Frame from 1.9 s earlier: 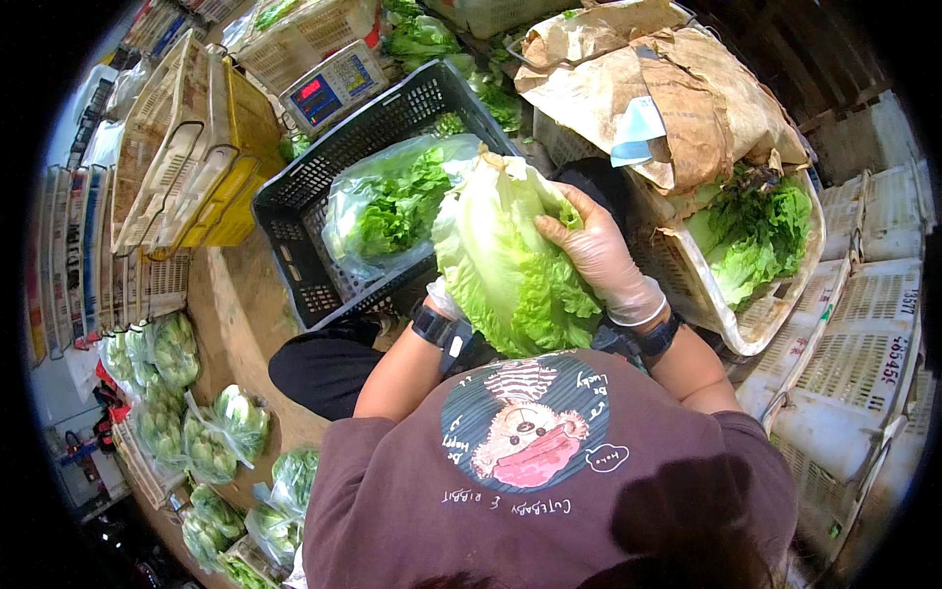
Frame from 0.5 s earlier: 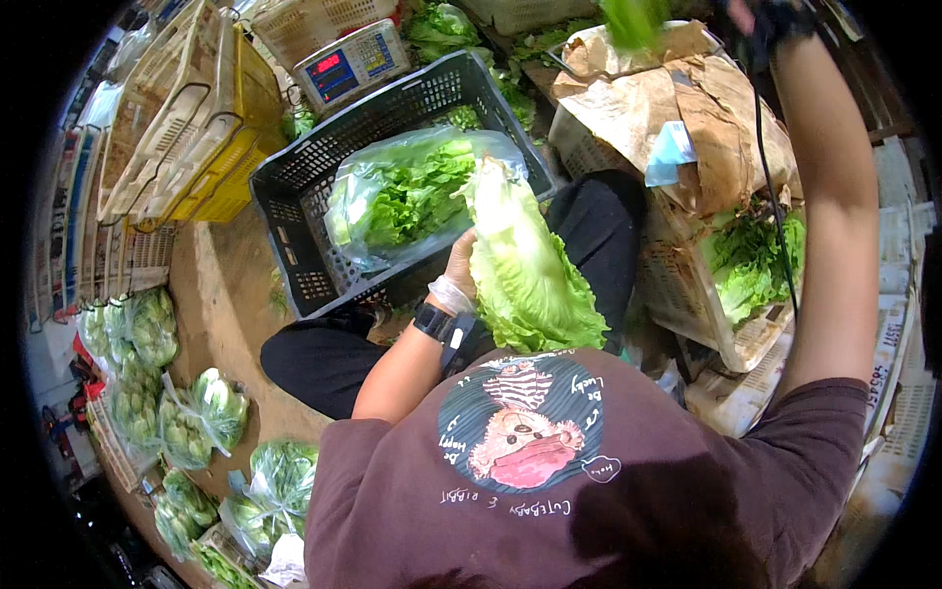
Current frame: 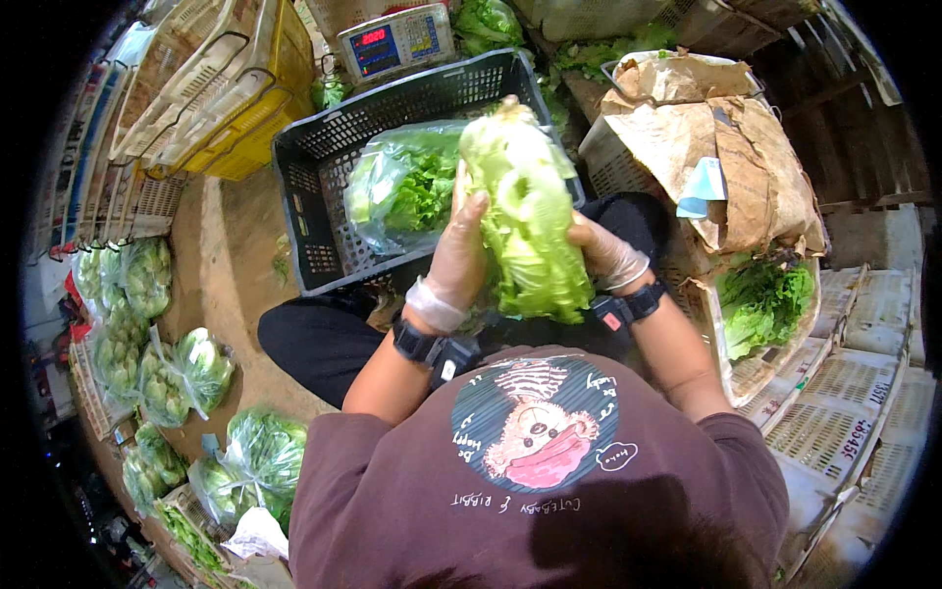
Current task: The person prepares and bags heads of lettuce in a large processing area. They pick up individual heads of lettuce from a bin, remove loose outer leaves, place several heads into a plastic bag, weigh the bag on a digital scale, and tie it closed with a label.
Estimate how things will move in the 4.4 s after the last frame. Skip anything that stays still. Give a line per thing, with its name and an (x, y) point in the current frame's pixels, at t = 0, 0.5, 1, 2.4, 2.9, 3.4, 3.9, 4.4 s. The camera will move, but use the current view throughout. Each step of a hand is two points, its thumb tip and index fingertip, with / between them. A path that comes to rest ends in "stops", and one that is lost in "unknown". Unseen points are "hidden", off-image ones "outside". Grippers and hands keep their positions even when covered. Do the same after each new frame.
long pale green lettuce head: (525, 214) (534, 212) (446, 228) (427, 286) (427, 243) (459, 182) (484, 156) (455, 178)
loose green lettuce leaf: hidden hidden (471, 159) (538, 87) hidden hidden hidden hidden
clear plastic bag of lettuce: (415, 186) (415, 186) (415, 186) (415, 186) (415, 186) (417, 181) (434, 168) (403, 190)
left hand: (482, 194)/(494, 167) (505, 215)/(485, 170) (406, 252)/(456, 183) (366, 268)/(417, 226) (404, 242)/(408, 205) (365, 170)/(374, 168) (330, 171)/(351, 153) (319, 186)/(325, 171)
right hand: (571, 226)/(526, 195) (589, 222)/(535, 202) (462, 293)/(493, 162) (524, 36)/(515, 40) (439, 285)/(441, 202) (471, 180)/(455, 169) (500, 123)/(480, 137) (450, 146)/(462, 152)

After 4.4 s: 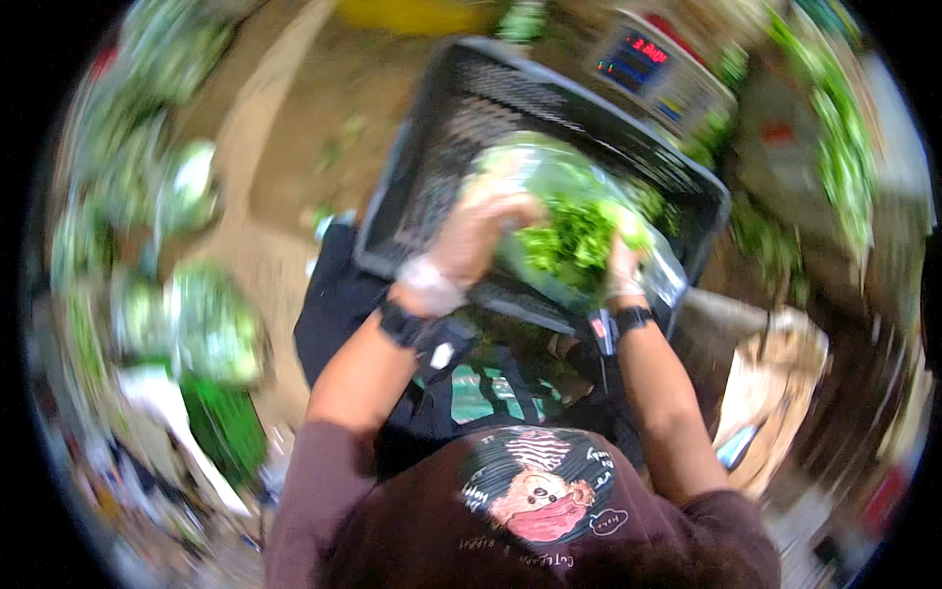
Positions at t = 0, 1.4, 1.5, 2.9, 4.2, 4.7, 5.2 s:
clear plastic bag of lettuce: (556, 221) (599, 211) (604, 214) (586, 219) stops
white plastic bag: hidden hidden hidden (452, 492) (448, 512) (421, 528) (312, 568)
left hand: (519, 181)/(524, 147) (434, 458)/(433, 455) (432, 459)/(431, 457) (456, 446)/(454, 444) (440, 521)/(443, 521) (411, 556)/(413, 553) outside
right hand: (621, 215)/(616, 216) (603, 182)/(590, 167) (604, 184)/(593, 170) (658, 210)/(648, 189) (633, 173)/(623, 156) (619, 209)/(605, 198) (634, 218)/(617, 208)

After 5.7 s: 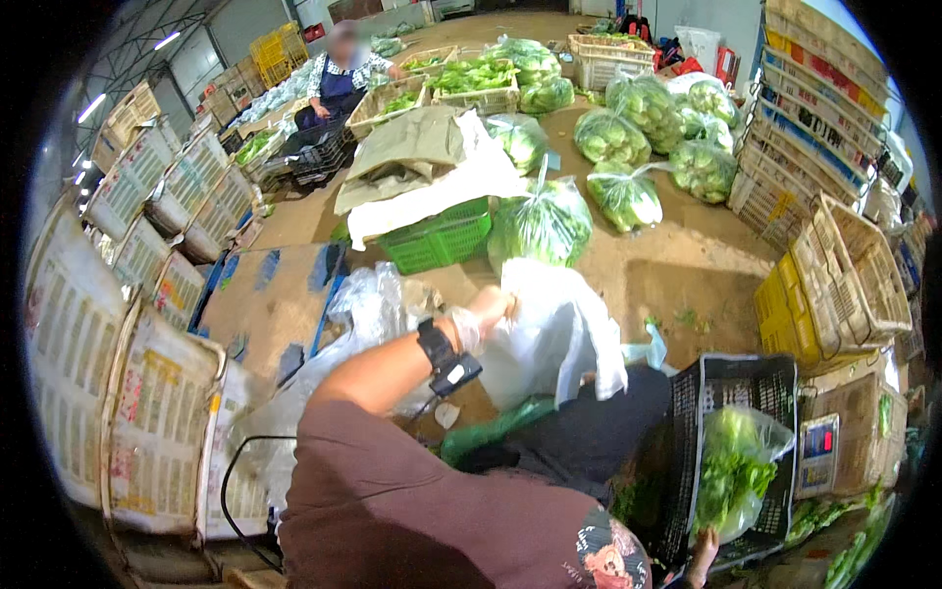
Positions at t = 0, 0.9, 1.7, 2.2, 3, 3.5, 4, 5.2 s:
white plastic bag: (548, 331) (354, 42) hidden hidden hidden hidden hidden hidden
left hand: (512, 306)/(519, 312) (462, 239)/(469, 244) (626, 313)/(627, 323) (689, 442)/(669, 437) (670, 446)/(660, 453) (685, 457)/(674, 464) (682, 460)/(671, 467) (689, 459)/(678, 464)
right hand: (706, 529)/(711, 523) (681, 459)/(682, 454) (665, 543)/(674, 534) outside outside unknown

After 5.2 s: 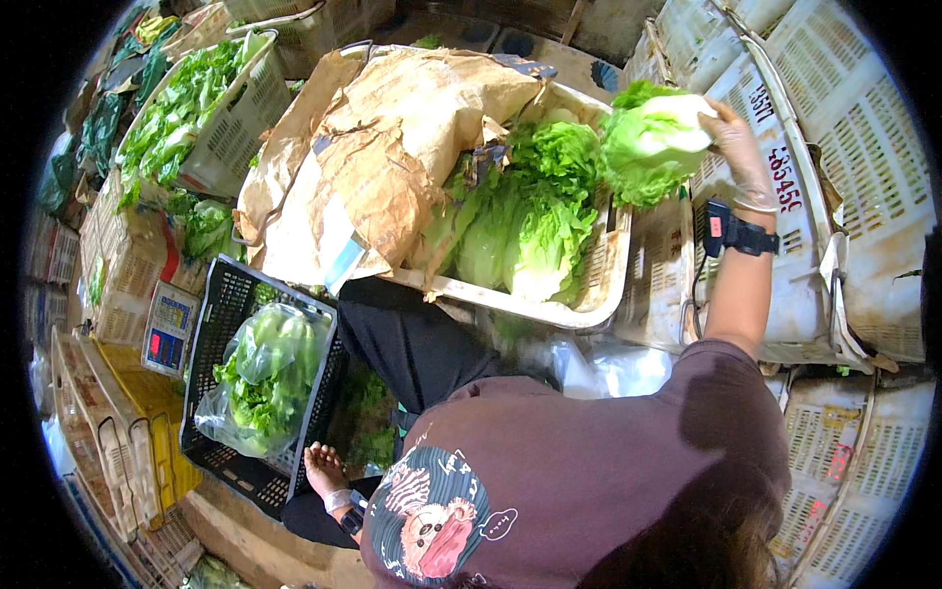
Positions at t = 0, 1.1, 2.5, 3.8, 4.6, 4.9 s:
clear plastic bag of lettuce: (265, 380) (265, 380) (265, 380) (241, 408) (235, 403) (240, 391)
leafy green lettuce head: (652, 143) (514, 212) stops
round pale green lettuce head: (564, 159) (593, 172) (309, 410) (259, 397) (221, 404) (228, 393)
left hand: (304, 447)/(316, 445) (306, 453)/(318, 451) (322, 442)/(257, 414) (198, 441)/(200, 424) (202, 433)/(202, 435) (210, 410)/(210, 420)
right hand: (698, 113)/(697, 101) (587, 131)/(587, 128) (330, 428)/(268, 337) (227, 400)/(226, 394) (252, 359)/(245, 334) (273, 381)/(273, 360)

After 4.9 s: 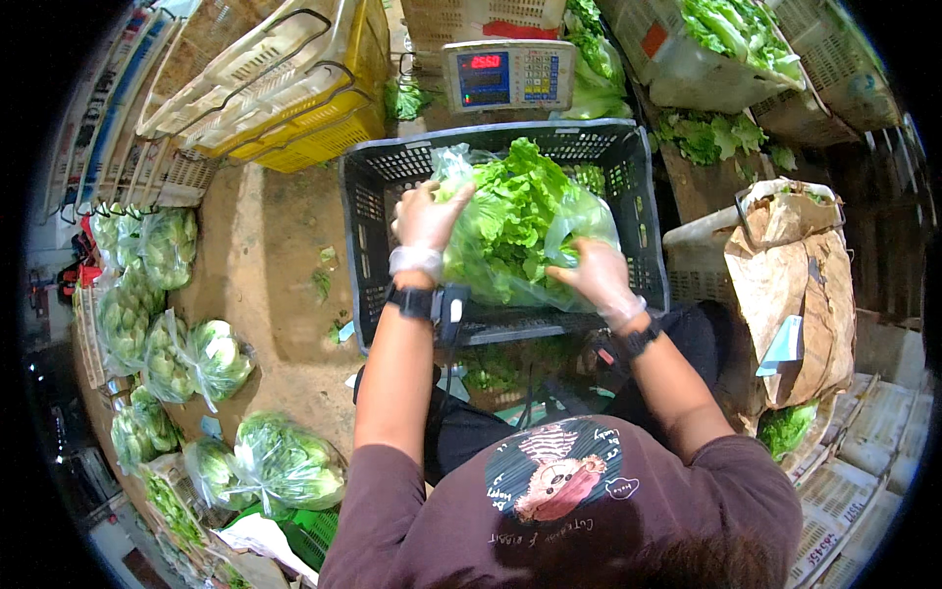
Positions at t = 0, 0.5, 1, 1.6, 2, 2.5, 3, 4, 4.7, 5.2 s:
clear plastic bag of lettuce: (521, 228) (549, 246) outside outside outside outside outside outside (578, 579) (535, 493)
round pale green lettuce head: (493, 203) (484, 206) outside outside outside hidden hidden hidden hidden hidden
left hand: (462, 192)/(434, 189) (350, 168)/(359, 180) unknown
right hand: (559, 268)/(576, 252) (713, 159)/(704, 173) unknown

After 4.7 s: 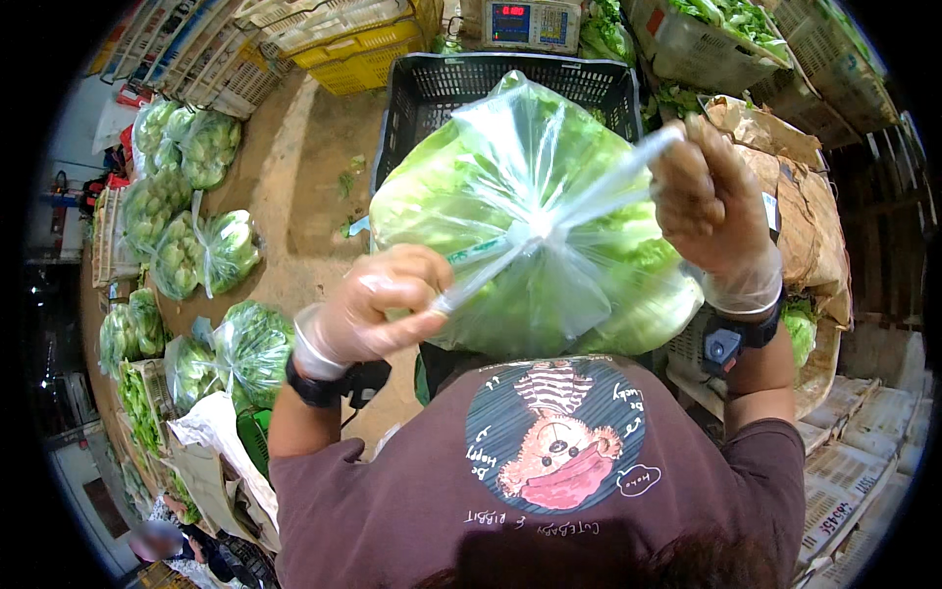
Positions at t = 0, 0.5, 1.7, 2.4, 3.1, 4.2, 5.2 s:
clear plastic bag of lettuce: (533, 228) (501, 231) (605, 232) (626, 239) (626, 239) (499, 253) (486, 236)
blue strip of printed labels: (761, 216) (761, 216) (761, 216) (777, 151) (612, 209) (257, 304) (341, 239)
left hand: (453, 323)/(426, 322) (563, 368)/(536, 361) (441, 183)/(452, 177) (605, 266)/(603, 208) (573, 252)/(581, 215) (244, 334)/(236, 296) (309, 254)/(310, 236)
right hand: (677, 114)/(686, 163) (513, 92)/(501, 85) (743, 368)/(733, 360) (771, 222)/(764, 204) (624, 231)/(631, 185) (471, 326)/(445, 259) (591, 300)/(549, 227)

